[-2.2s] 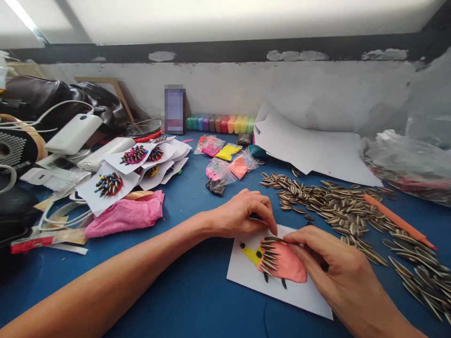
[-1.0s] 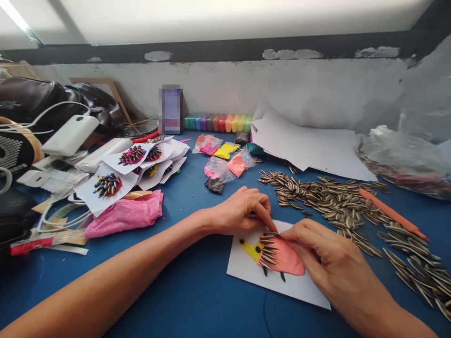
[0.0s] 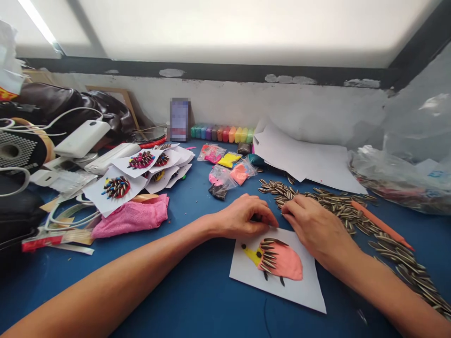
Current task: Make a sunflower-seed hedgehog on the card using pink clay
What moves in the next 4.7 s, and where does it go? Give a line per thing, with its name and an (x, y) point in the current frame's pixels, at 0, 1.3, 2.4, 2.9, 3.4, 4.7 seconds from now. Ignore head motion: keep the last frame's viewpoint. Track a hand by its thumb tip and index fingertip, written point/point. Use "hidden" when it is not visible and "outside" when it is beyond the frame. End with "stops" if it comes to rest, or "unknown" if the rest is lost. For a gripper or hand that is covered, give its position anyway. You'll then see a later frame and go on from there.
striped sunflower seed: hidden (285, 248) (276, 245) (276, 245) (275, 245) hidden
left hand: (265, 226)/(277, 232) (268, 228)/(276, 232) (271, 235)/(274, 237) (269, 234)/(274, 241) (267, 233)/(273, 240) (269, 232)/(275, 235)
right hand: (288, 211)/(286, 218) (295, 250)/(287, 253) (285, 246)/(280, 251) (285, 247)/(281, 255) (301, 242)/(297, 245) (297, 252)/(282, 251)

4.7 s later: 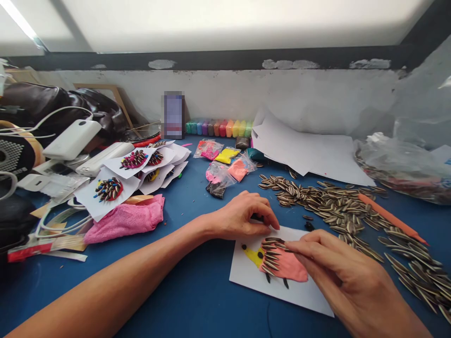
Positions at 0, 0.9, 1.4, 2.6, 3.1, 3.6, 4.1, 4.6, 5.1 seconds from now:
striped sunflower seed: hidden hidden hidden hidden (327, 224) (294, 259) (281, 254) stops
left hand: (271, 230)/(277, 234) (277, 237)/(276, 237) (279, 240)/(278, 234) (275, 230)/(280, 232) stops
right hand: (302, 254)/(285, 252) (292, 249)/(286, 256) (289, 250)/(285, 259) (312, 214)/(307, 219) (331, 224)/(329, 231) (302, 259)/(298, 266) (292, 253)/(291, 265) (290, 256)/(289, 268) (292, 257)/(293, 268)

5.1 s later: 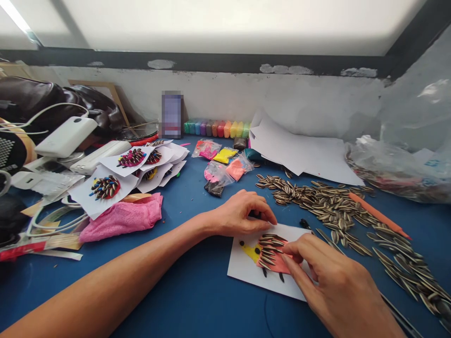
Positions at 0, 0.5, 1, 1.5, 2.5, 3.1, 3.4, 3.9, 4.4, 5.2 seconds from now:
striped sunflower seed: hidden hidden hidden hidden (295, 245) (289, 246) (287, 244) (284, 242) (282, 242) (287, 246)
left hand: (271, 227)/(275, 229) (270, 227)/(275, 229) (271, 228)/(276, 229) (271, 227)/(275, 229) (270, 227)/(275, 229) (270, 227)/(275, 230) (271, 228)/(275, 229) (262, 222)/(277, 235) (259, 222)/(278, 237) (263, 222)/(277, 232)
right hand: (288, 251)/(289, 262) (288, 249)/(286, 260) (328, 221)/(321, 224) (309, 207)/(307, 210) (302, 247)/(292, 251) (300, 248)/(292, 251) (299, 249)/(289, 249) (296, 250)/(287, 250) (298, 248)/(287, 250) (306, 213)/(301, 217)

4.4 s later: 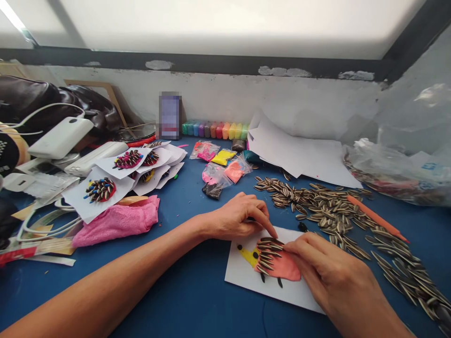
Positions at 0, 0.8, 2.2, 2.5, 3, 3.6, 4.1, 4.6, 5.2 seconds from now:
striped sunflower seed: hidden hidden (297, 247) (291, 234) (273, 216) (274, 236) (276, 233) (273, 237) (278, 237)
left hand: (257, 225)/(276, 240) (261, 225)/(275, 235) (265, 227)/(274, 234) (273, 232)/(277, 231) (273, 219)/(270, 225) (264, 222)/(271, 225) stops
right hand: (296, 252)/(285, 254) (304, 216)/(299, 220) (306, 252)/(298, 249) (301, 237)/(292, 238) (285, 227)/(284, 237) (283, 234)/(280, 240) (282, 232)/(280, 239) (281, 236)/(277, 246) (284, 235)/(278, 243)

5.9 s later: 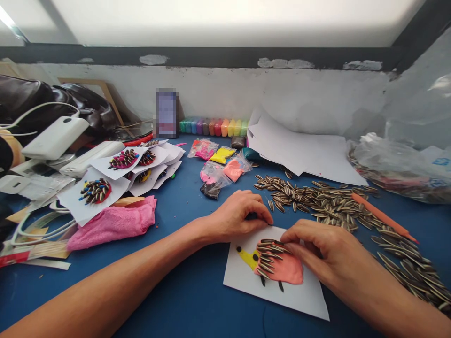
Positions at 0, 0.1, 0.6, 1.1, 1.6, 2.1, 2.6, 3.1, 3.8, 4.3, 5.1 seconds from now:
striped sunflower seed: hidden hidden hidden hidden hidden hidden hidden (262, 195) (296, 266) (290, 260) (283, 256)
right hand: (287, 240)/(282, 250) (287, 241)/(282, 251) (286, 240)/(282, 253) (284, 240)/(279, 252) (294, 234)/(284, 241) (278, 207)/(273, 214) (272, 196)/(277, 201) (261, 197)/(266, 193) (308, 266)/(297, 270) (304, 259)/(292, 263) (297, 258)/(285, 260)

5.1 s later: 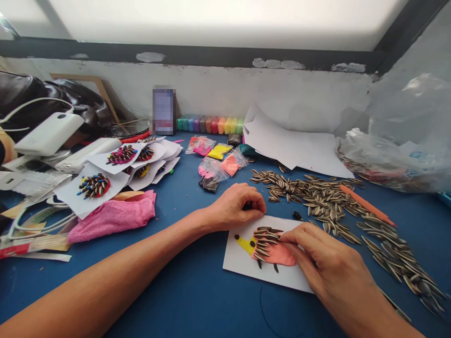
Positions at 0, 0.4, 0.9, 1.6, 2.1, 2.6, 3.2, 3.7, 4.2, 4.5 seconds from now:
striped sunflower seed: hidden hidden hidden hidden hidden (334, 219) (324, 214) (287, 246) (276, 239) (275, 239)
left hand: (259, 212)/(261, 216) (259, 213)/(261, 217) (259, 213)/(262, 216) (261, 217)/(265, 215) (263, 215)/(263, 217) (266, 211)/(267, 213) (265, 208)/(270, 209) (257, 210)/(271, 215) (254, 214)/(271, 219) (255, 214)/(271, 219)
right hand: (290, 241)/(280, 244) (289, 242)/(280, 246) (304, 235)/(301, 241) (322, 246)/(331, 261) (344, 250)/(353, 269) (351, 222)/(335, 219) (332, 218)/(324, 222) (295, 247)/(284, 246) (286, 242)/(278, 247) (284, 242)/(278, 246)

